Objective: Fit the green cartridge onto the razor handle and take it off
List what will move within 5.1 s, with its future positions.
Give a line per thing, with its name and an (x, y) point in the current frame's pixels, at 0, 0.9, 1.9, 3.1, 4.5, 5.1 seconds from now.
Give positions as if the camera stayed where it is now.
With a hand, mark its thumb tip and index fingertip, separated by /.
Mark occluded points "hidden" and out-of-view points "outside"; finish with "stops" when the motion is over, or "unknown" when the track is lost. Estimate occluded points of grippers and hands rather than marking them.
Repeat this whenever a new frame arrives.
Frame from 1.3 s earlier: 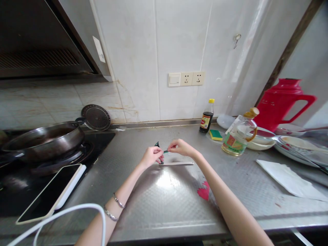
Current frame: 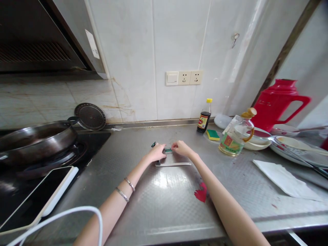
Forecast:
black and silver razor handle: hidden hidden hidden (156, 148) (196, 150) (196, 150)
white toothbrush: (174, 164) (174, 164) (174, 164) (174, 164) (169, 157) (205, 148)
green razor cartridge: (153, 144) (153, 144) (153, 144) (154, 143) (191, 142) (191, 142)
left hand: (165, 156)/(167, 147) (165, 156)/(167, 148) (166, 156)/(167, 148) (148, 143)/(149, 143) (179, 165)/(180, 166) (173, 154)/(175, 144)
right hand: (173, 149)/(172, 151) (173, 150)/(172, 151) (174, 148)/(172, 149) (160, 154)/(161, 154) (185, 167)/(183, 168) (211, 158)/(211, 162)

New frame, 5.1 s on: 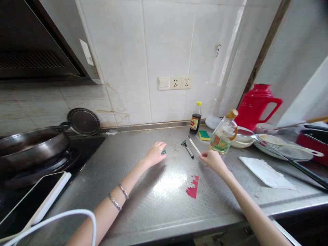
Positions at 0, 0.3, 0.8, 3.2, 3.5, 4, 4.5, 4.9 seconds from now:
white toothbrush: (196, 148) (197, 152) (195, 150) (188, 155) stops
clear plastic cartridge case: (163, 152) (162, 152) (162, 151) (201, 152) stops
green razor cartridge: (164, 150) (162, 151) (162, 149) (201, 150) stops
left hand: (167, 155)/(168, 145) (162, 157)/(163, 149) (162, 156)/(163, 147) (151, 156)/(152, 147) (145, 156)/(147, 149) (145, 157)/(144, 151) stops
right hand: (201, 157)/(202, 161) (202, 159)/(203, 164) (196, 153)/(195, 153) unknown

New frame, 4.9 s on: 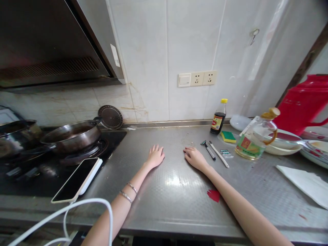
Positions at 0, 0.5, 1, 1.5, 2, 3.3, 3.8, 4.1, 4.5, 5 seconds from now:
black and silver razor handle: (210, 151) (209, 150) (208, 150) (207, 147) (181, 141) (166, 156) (167, 153) stops
white toothbrush: (219, 154) (219, 154) (219, 154) (219, 154) (219, 154) (218, 153) (216, 152) (197, 148) (182, 146) (174, 147)
green razor cartridge: (203, 143) (203, 143) (203, 143) (201, 139) (175, 133) (166, 145) stops
right hand: (186, 154)/(183, 152) (201, 148)/(198, 144) (209, 151)/(211, 149) (208, 149)/(208, 151) (183, 148)/(183, 148) (221, 159)/(224, 159) (218, 157)/(222, 163) (200, 156)/(203, 161) (187, 160)/(187, 162) (184, 160)/(190, 168)

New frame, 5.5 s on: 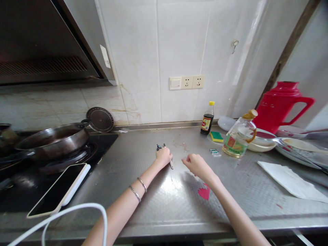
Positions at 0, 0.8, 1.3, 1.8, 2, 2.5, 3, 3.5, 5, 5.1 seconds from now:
clear plastic cartridge case: (215, 152) (214, 151) (213, 151) (188, 149) (179, 150) (177, 151) stops
green razor cartridge: (214, 150) (214, 150) (213, 150) (187, 147) (178, 149) (176, 150) stops
left hand: (170, 154)/(167, 155) (170, 156)/(167, 158) (156, 149)/(154, 153) (153, 152)/(152, 156) stops
right hand: (184, 159)/(187, 167) (220, 154)/(210, 147) (219, 156)/(210, 148) (192, 154)/(186, 146) (183, 155)/(177, 148) (180, 156)/(174, 150) (179, 156)/(175, 149) (181, 154)/(175, 147) (178, 155)/(175, 146) (178, 155)/(175, 146)

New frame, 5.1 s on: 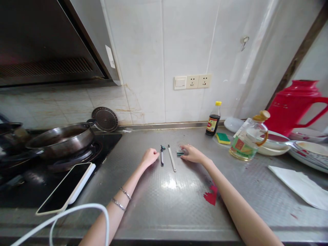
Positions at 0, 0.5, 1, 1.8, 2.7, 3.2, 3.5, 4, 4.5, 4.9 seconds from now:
black and silver razor handle: (162, 157) (162, 157) (162, 157) (162, 157) (162, 157) (162, 155) (163, 151) (173, 149) (177, 153) (174, 156)
green razor cartridge: (163, 147) (163, 147) (163, 147) (163, 147) (163, 147) (163, 147) (164, 141) (173, 137) (175, 139) (170, 146)
left hand: (157, 154)/(156, 159) (161, 153)/(158, 158) (179, 166)/(173, 163) (154, 150)/(151, 146) (157, 151)/(155, 152) (164, 159)/(161, 161) (164, 155)/(162, 158) (174, 155)/(173, 158) (162, 137)/(169, 141) (162, 140)/(172, 144)
right hand: (182, 157)/(179, 148) (182, 157)/(179, 148) (183, 157)/(179, 148) (193, 149)/(189, 146) (193, 149)/(189, 147) (193, 149)/(189, 147) (192, 148)/(188, 145) (175, 148)/(171, 148) (173, 149)/(176, 150) (173, 149)/(171, 158)

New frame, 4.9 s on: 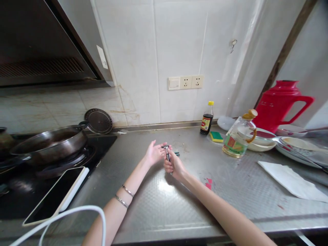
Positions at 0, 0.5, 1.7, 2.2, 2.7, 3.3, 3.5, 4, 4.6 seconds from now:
black and silver razor handle: (168, 156) (167, 161) (173, 156) (171, 150) (161, 140) (159, 140) (158, 140) (162, 145) (162, 148)
white toothbrush: (167, 160) (167, 160) (167, 160) (167, 160) (167, 160) (164, 156) (169, 153) (183, 133) (173, 141)
green razor cartridge: (165, 146) (164, 151) (156, 159) (156, 159) (156, 159) (156, 159) (156, 159) (156, 159) hidden
left hand: (157, 140)/(167, 144) (159, 144)/(170, 147) (152, 142)/(157, 143) (172, 157)/(172, 153) (165, 146)/(165, 147) (163, 145)/(163, 147) (163, 146)/(162, 146) (165, 152)/(164, 149) (164, 153)/(166, 152)
right hand: (168, 149)/(166, 158) (167, 152)/(166, 163) (173, 148)/(168, 152) (172, 146)/(171, 145) (171, 153)/(170, 148) (168, 162)/(167, 153) (172, 156)/(170, 147) (188, 142)/(186, 136) (186, 147)/(180, 143)

